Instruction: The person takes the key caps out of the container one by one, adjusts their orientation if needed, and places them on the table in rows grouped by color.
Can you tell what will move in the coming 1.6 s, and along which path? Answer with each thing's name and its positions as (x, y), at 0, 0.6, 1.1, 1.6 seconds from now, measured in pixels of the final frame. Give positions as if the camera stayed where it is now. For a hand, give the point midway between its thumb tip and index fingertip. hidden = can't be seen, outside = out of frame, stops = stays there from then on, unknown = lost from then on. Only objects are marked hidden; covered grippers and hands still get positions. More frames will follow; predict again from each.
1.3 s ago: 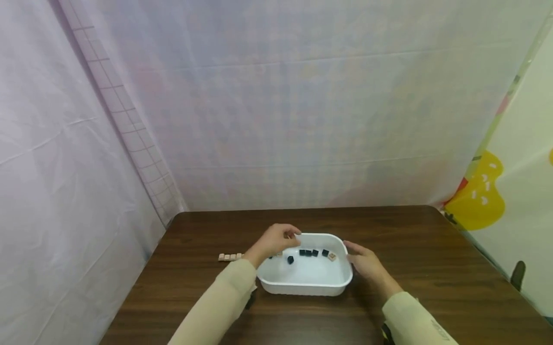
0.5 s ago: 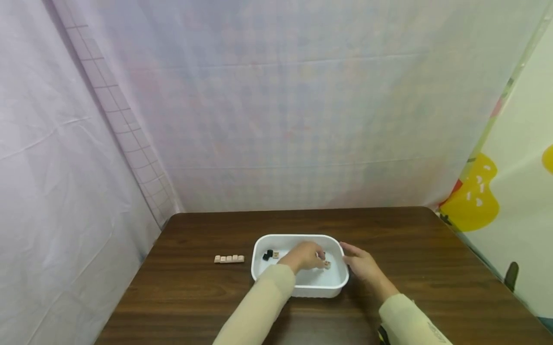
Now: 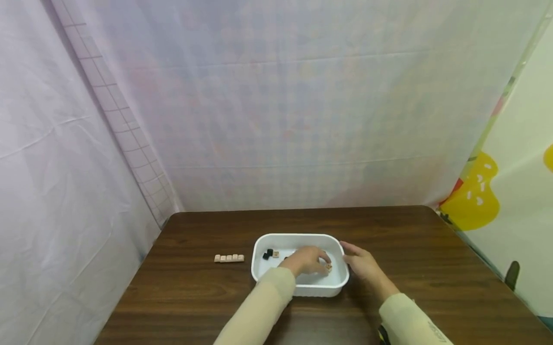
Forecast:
pale pink keycap: (328, 266) (318, 256) (312, 251) (303, 250)
left hand: (335, 265) (326, 258) (321, 250) (312, 248)

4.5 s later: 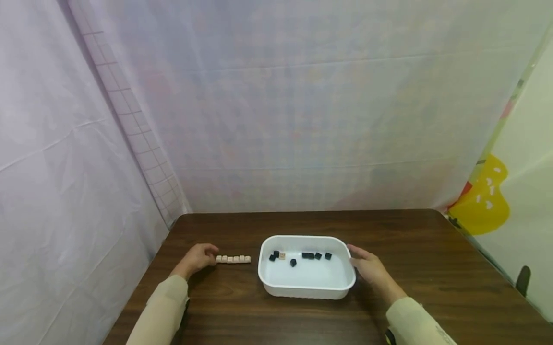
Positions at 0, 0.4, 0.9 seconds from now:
left hand: (226, 254) (247, 234) (289, 249)

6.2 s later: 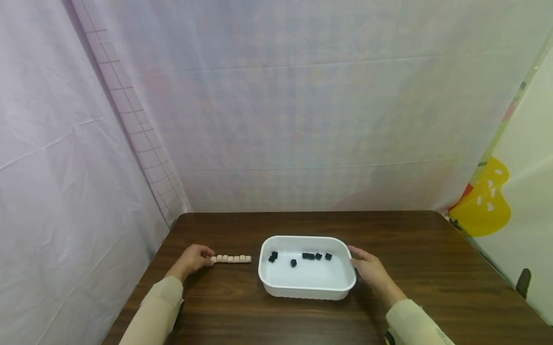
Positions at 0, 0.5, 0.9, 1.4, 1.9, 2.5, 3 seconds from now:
left hand: (223, 257) (226, 242) (266, 233) (299, 244) (299, 259) (306, 263) (307, 261)

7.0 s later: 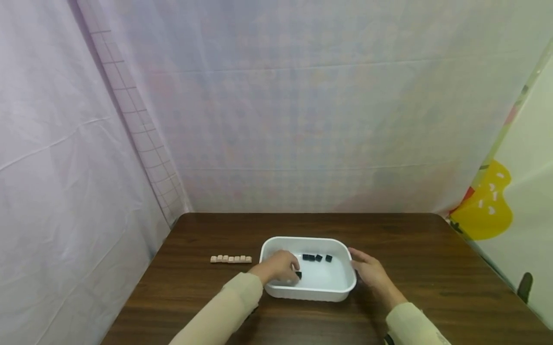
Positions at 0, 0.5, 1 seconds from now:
black keycap: (298, 274) (300, 270) (289, 251)
left hand: (305, 273) (308, 270) (299, 251)

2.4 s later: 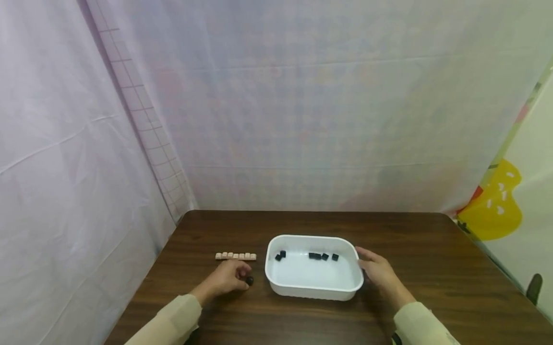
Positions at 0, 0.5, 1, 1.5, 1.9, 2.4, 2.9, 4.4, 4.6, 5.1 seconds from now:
left hand: (259, 277) (260, 276) (259, 276) (257, 273) (259, 274) (262, 273) (259, 276) (292, 253) (293, 254) (293, 259)

